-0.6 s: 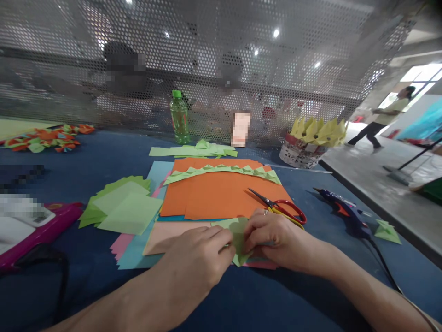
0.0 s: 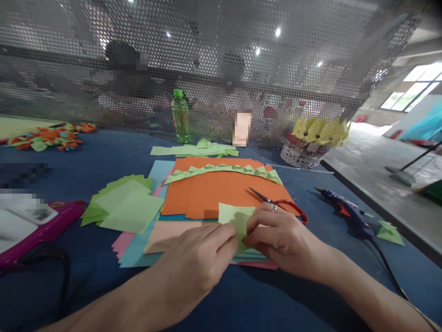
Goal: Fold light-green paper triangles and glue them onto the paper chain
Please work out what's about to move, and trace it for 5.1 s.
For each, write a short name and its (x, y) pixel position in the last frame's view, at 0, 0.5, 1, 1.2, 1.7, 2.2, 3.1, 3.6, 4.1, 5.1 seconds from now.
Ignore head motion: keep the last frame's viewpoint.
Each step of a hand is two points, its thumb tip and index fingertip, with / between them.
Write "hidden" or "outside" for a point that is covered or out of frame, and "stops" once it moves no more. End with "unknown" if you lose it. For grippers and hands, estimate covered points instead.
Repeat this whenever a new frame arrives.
light-green origami paper square: (238, 226) (237, 227) (236, 226) (235, 226) (235, 226) (235, 225) (237, 226) (237, 226) (238, 225) (234, 216)
left hand: (220, 251)/(234, 253) (218, 256)/(233, 260) (218, 261)/(232, 266) (219, 260)/(233, 265) (216, 259)/(233, 262) (213, 260)/(236, 258) (214, 265)/(230, 269) (215, 265)/(230, 268) (213, 265)/(228, 269) (220, 242)/(231, 242)
right hand: (252, 236)/(247, 251) (253, 246)/(248, 246) (243, 234)/(250, 236) (242, 233)/(249, 235) (240, 232)/(249, 235) (242, 231)/(249, 234) (256, 232)/(247, 226) (251, 236)/(248, 225) (261, 226)/(247, 216) (258, 232)/(237, 220)

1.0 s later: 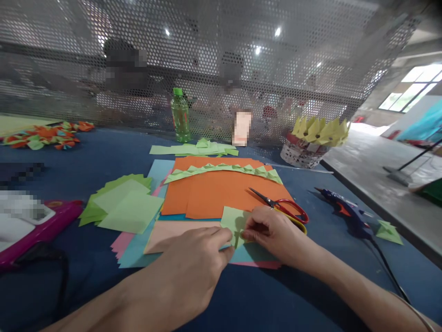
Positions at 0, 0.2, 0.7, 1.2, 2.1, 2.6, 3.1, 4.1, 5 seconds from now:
light-green origami paper square: (236, 226) (236, 226) (235, 226) (236, 225) (237, 226) (238, 226) (238, 225) (235, 216) (236, 226)
left hand: (219, 261)/(233, 266) (220, 260)/(233, 265) (216, 259)/(234, 262) (214, 261)/(236, 258) (215, 265)/(231, 269) (215, 265)/(231, 268) (214, 265)/(228, 269) (221, 242)/(232, 242) (224, 256)/(228, 264)
right hand: (244, 234)/(250, 236) (242, 232)/(250, 235) (240, 232)/(249, 235) (242, 231)/(250, 234) (257, 231)/(247, 226) (252, 235)/(248, 225) (261, 226)/(247, 216) (258, 232)/(237, 220) (241, 241)/(245, 240)

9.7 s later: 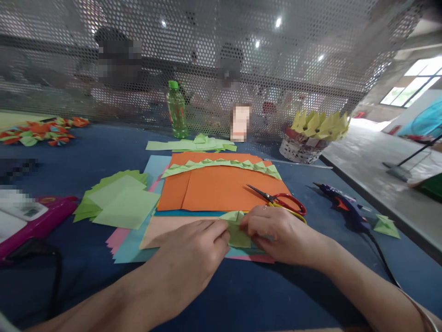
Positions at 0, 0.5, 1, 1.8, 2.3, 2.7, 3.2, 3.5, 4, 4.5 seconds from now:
left hand: (220, 244)/(230, 243) (224, 251)/(226, 258) unknown
right hand: (259, 232)/(252, 246) (238, 231)/(246, 233) (237, 230)/(248, 232) (237, 230)/(246, 229) (246, 230)/(248, 223) (254, 228)/(246, 226) (256, 215)/(240, 211) (259, 220)/(241, 222) (256, 221)/(249, 228) (251, 223)/(243, 231)

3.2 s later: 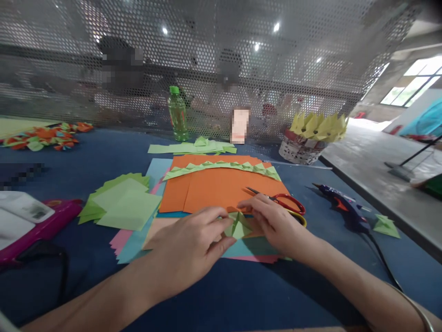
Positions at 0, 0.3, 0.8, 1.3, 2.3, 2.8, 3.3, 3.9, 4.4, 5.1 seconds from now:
light-green origami paper square: (239, 227) (241, 231) (242, 231) (235, 229) (232, 222) stops
left hand: (230, 237)/(235, 228) (235, 252)/(237, 226) (227, 236)/(238, 229) (213, 232)/(233, 229) (226, 251)/(231, 253) unknown
right hand: (256, 215)/(240, 212) (259, 221)/(241, 223) (256, 221)/(248, 229) (250, 224)/(243, 232) (247, 230)/(239, 234) (248, 226)/(239, 233) (251, 226)/(241, 237) (251, 227)/(241, 239) (250, 228)/(241, 240) (255, 228)/(244, 242)

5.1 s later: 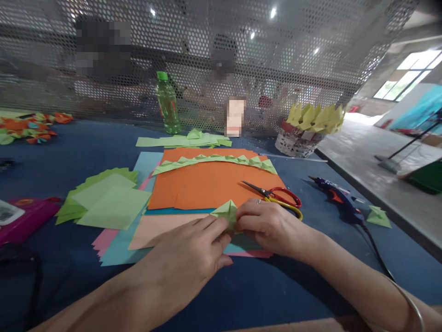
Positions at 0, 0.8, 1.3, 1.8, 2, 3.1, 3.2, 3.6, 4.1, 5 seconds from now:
left hand: (227, 255)/(228, 245) (224, 256)/(228, 245) (229, 261)/(225, 248) (231, 254)/(224, 252) (229, 238)/(230, 230) (220, 243)/(222, 238) (218, 243)/(224, 238) (217, 243)/(227, 238) (216, 246)/(226, 236) (226, 257)/(223, 242)
right hand: (250, 223)/(239, 237) (232, 224)/(238, 217) (244, 214)/(236, 215) (245, 213)/(234, 214) (247, 213)/(242, 218) (237, 222)/(235, 227) (237, 222)/(235, 227) (240, 222)/(236, 228) (247, 219)/(238, 235) (245, 225)/(238, 236)

